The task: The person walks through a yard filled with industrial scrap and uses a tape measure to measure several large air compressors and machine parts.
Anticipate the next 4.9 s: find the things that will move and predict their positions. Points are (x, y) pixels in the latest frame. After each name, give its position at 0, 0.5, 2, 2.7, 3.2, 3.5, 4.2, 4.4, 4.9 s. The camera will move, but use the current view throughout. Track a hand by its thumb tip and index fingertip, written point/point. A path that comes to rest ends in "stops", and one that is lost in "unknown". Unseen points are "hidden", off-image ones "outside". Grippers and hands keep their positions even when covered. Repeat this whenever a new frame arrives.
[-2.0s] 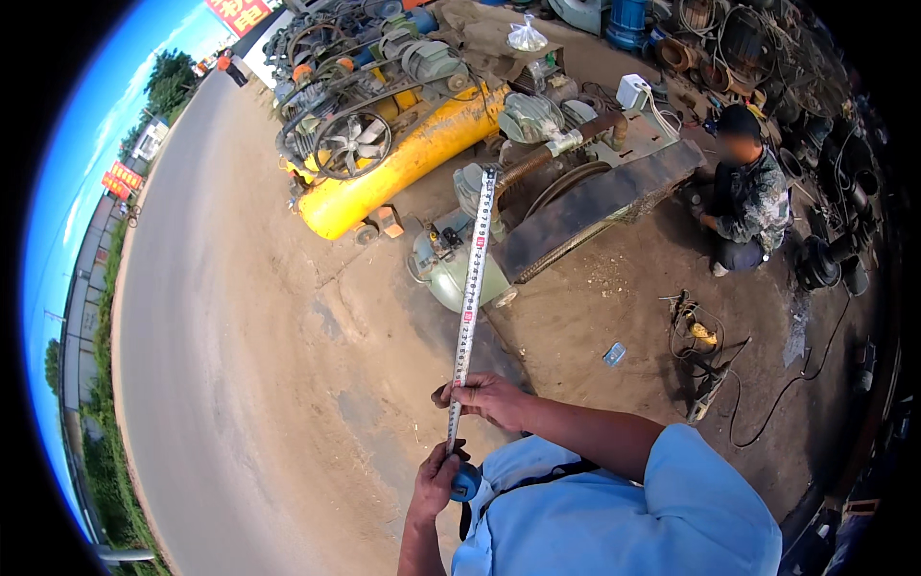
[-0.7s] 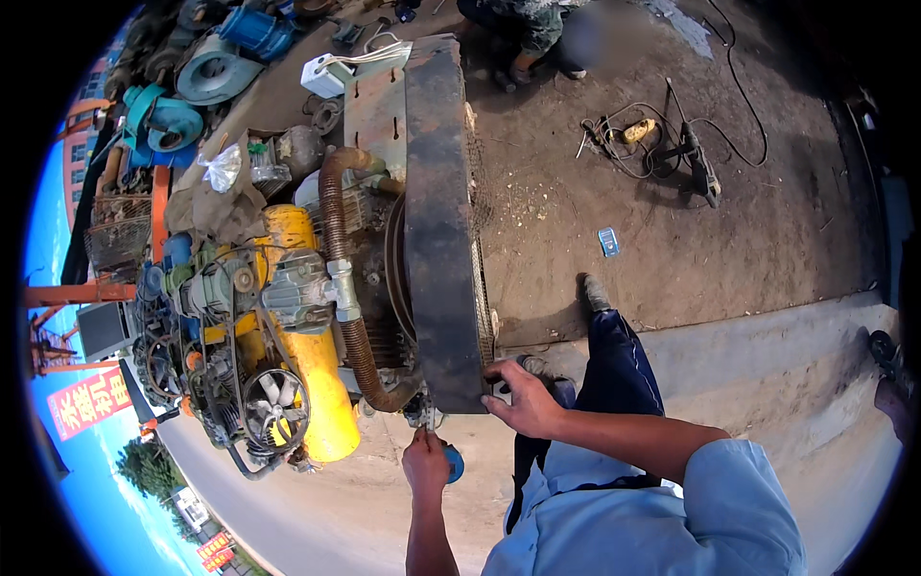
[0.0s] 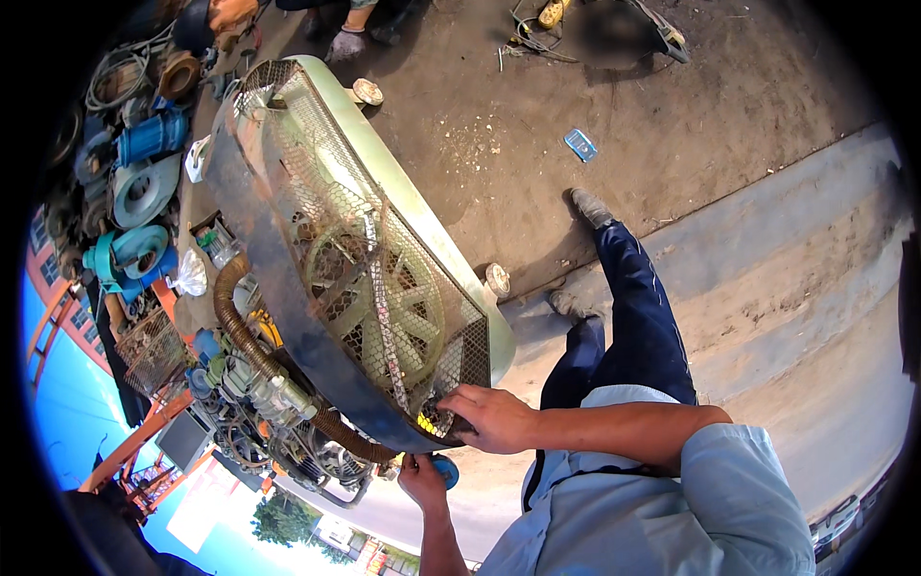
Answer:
blue tape measure: (443, 471) (451, 473) (546, 500) (546, 517) (521, 545) (531, 545) (503, 544) (504, 538) (539, 443)
left hand: (417, 449)/(424, 446) (422, 454)/(431, 450) (535, 496)/(535, 495) (529, 515)/(532, 510) (501, 533)/(506, 523) (515, 529)/(517, 522) (487, 524)/(484, 517) (486, 518)/(485, 506) (449, 463)/(442, 441)
right hand: (462, 435)/(445, 406) (427, 335)/(406, 314) (445, 415)/(445, 372) (510, 474)/(505, 447) (482, 548)/(468, 532) (500, 538)/(499, 534) (479, 540)/(467, 532) (481, 539)/(466, 522) (509, 420)/(497, 420)

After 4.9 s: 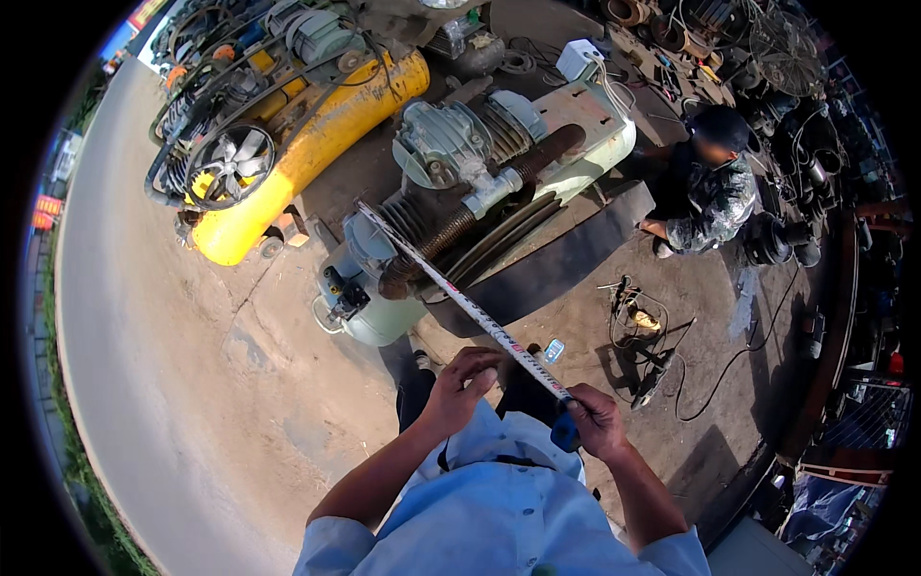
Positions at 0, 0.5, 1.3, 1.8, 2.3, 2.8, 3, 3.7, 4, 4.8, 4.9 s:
blue tape measure: (566, 429) (699, 305) (628, 190) (611, 199) (617, 181) (646, 190) (649, 190) (641, 186) (660, 189) (671, 325) (673, 335)
left hand: (492, 375)/(500, 361) (477, 331)/(468, 313) (485, 295)/(481, 291) (454, 289)/(457, 291) (458, 287)/(456, 288) (463, 290)/(456, 280) (456, 293)/(447, 289) (447, 302)/(443, 301) (433, 330)/(429, 334) (413, 325)/(409, 318) (422, 329)/(419, 321)
right hand: (570, 405)/(562, 398) (693, 283)/(686, 277) (626, 180)/(619, 180) (586, 199)/(584, 199) (615, 175)/(609, 173) (617, 183)/(619, 184) (615, 188)/(622, 189) (615, 193)/(615, 195) (640, 198)/(636, 195) (667, 324)/(661, 325) (668, 338)/(665, 337)

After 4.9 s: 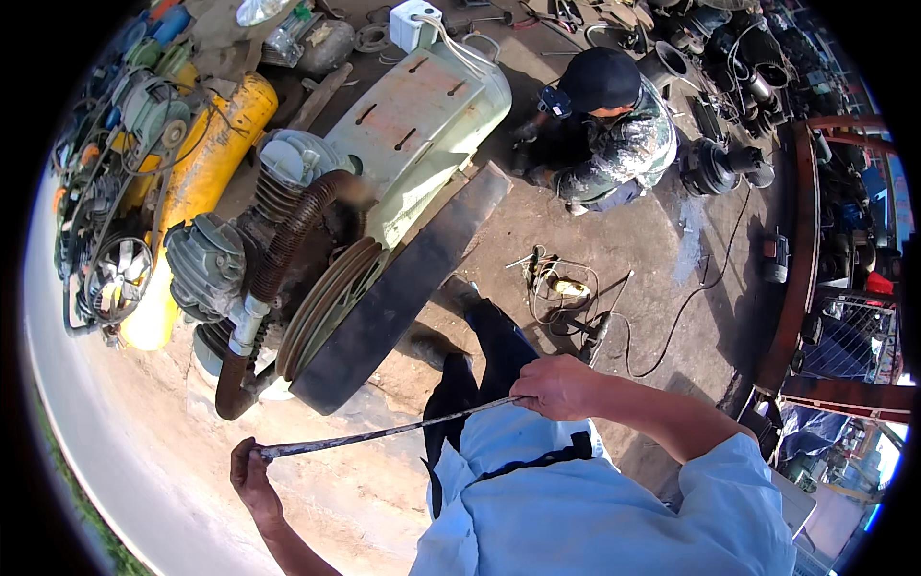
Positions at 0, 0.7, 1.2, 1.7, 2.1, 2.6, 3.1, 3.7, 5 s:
blue tape measure: (527, 400) (617, 370) (632, 448) (594, 542) (605, 529) (619, 531) (634, 533) (687, 474) (756, 265)
left hand: (254, 451)/(254, 438) (356, 466)/(328, 454) (368, 446)/(352, 430) (423, 496)/(417, 488) (436, 498)/(435, 493) (516, 497)/(512, 491) (590, 442)/(584, 439) (654, 392)/(646, 390) (677, 309)/(677, 310)
right hand: (523, 402)/(523, 396) (581, 360)/(587, 356) (618, 428)/(619, 430) (596, 523)/(593, 524) (609, 514)/(604, 514) (627, 519)/(623, 519) (644, 520)/(639, 520) (694, 462)/(689, 461) (753, 251)/(749, 255)

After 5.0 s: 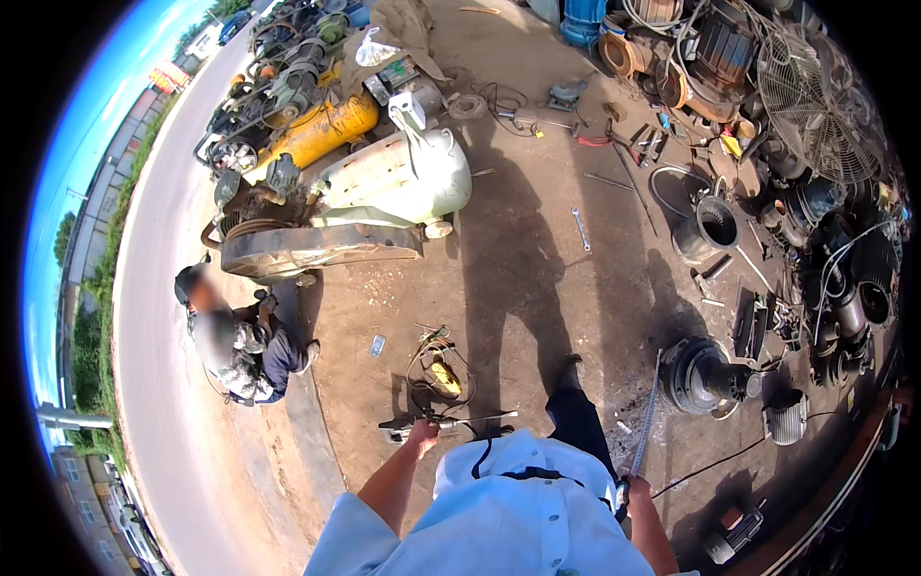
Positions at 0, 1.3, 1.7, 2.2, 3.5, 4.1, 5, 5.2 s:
blue tape measure: (622, 492) (626, 221) (576, 136) (594, 144) (533, 88) (558, 96) (548, 88) (550, 91)
white power cable: (419, 148) (419, 148) (419, 148) (419, 148) (408, 137) (410, 110) stops
left hand: (439, 427)/(441, 430) (455, 308)/(458, 312) (453, 281)/(456, 288) (437, 250)/(441, 255) (413, 126)/(413, 133) (408, 101)/(413, 100) stops
right hand: (630, 475)/(622, 476) (618, 215)/(617, 222) (564, 121)/(564, 127) (580, 131)/(581, 138) (519, 84)/(522, 90) (544, 89)/(546, 95) (533, 83)/(536, 90) (535, 84)/(537, 89)

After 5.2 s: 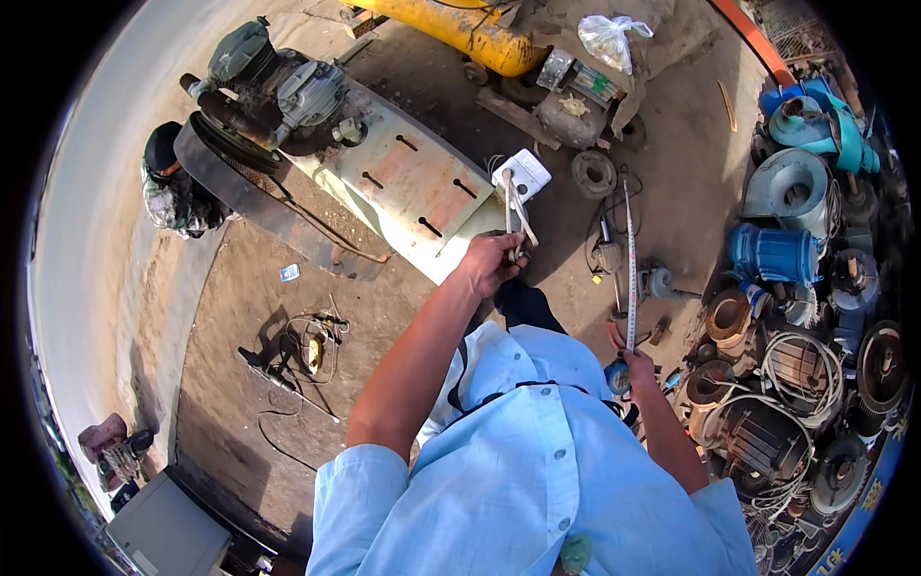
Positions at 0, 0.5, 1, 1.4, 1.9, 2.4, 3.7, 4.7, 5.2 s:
blue tape measure: (617, 376) (611, 390) (611, 409) (626, 376) (635, 332) (631, 310) (629, 306) (619, 301) (621, 306)
white power cable: (515, 213) (508, 226) (488, 226) stops
left hand: (517, 234)/(523, 239) (521, 254)/(522, 262) (487, 265)/(487, 278) (504, 278)/(504, 289) (436, 405)/(436, 404) (452, 374)/(450, 372) (445, 399)/(447, 396) (443, 392)/(444, 391) (448, 398)/(448, 397)
right hand: (625, 352)/(619, 352) (618, 370)/(612, 370) (615, 394)/(611, 393) (632, 354)/(627, 352) (633, 310)/(631, 312) (626, 289)/(623, 290) (619, 295)/(620, 292) (609, 298)/(609, 297) (611, 300)/(610, 298)

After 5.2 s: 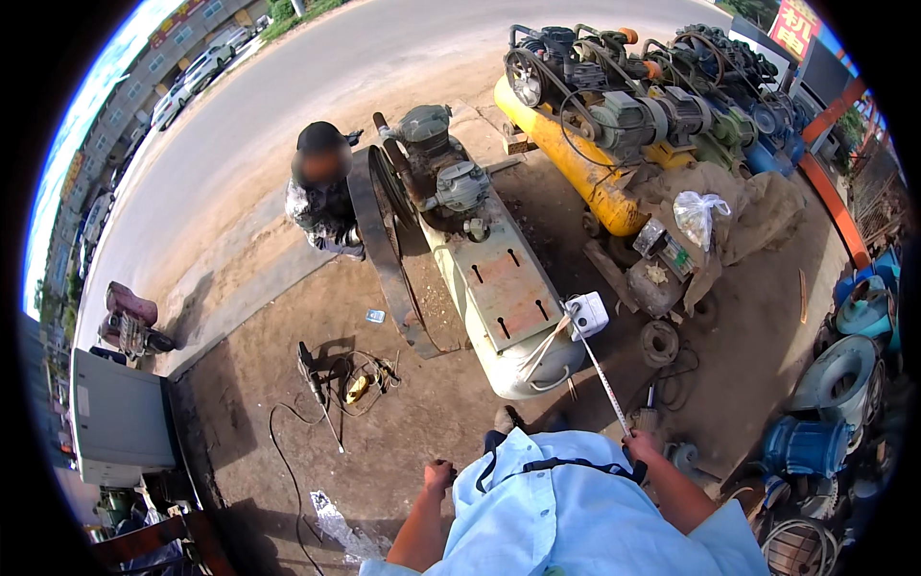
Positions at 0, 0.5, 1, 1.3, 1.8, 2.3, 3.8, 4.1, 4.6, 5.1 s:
blue tape measure: (630, 448) (635, 449) (642, 445) (637, 453) (590, 472) (566, 450) (571, 464) stops
left hand: (450, 463)/(451, 463) (456, 464)/(457, 465) (463, 465)/(465, 466) (430, 429)/(421, 422) (422, 384)/(423, 384) (400, 422)/(403, 423) (401, 456)/(402, 454) (404, 454)/(405, 452) (406, 451)/(407, 450) (400, 441)/(398, 436)
right hand: (623, 439)/(624, 439) (627, 439)/(629, 439) (632, 437)/(634, 436) (628, 439)/(630, 438) (586, 461)/(586, 464) (563, 430)/(565, 431) (568, 453)/(569, 456) stops

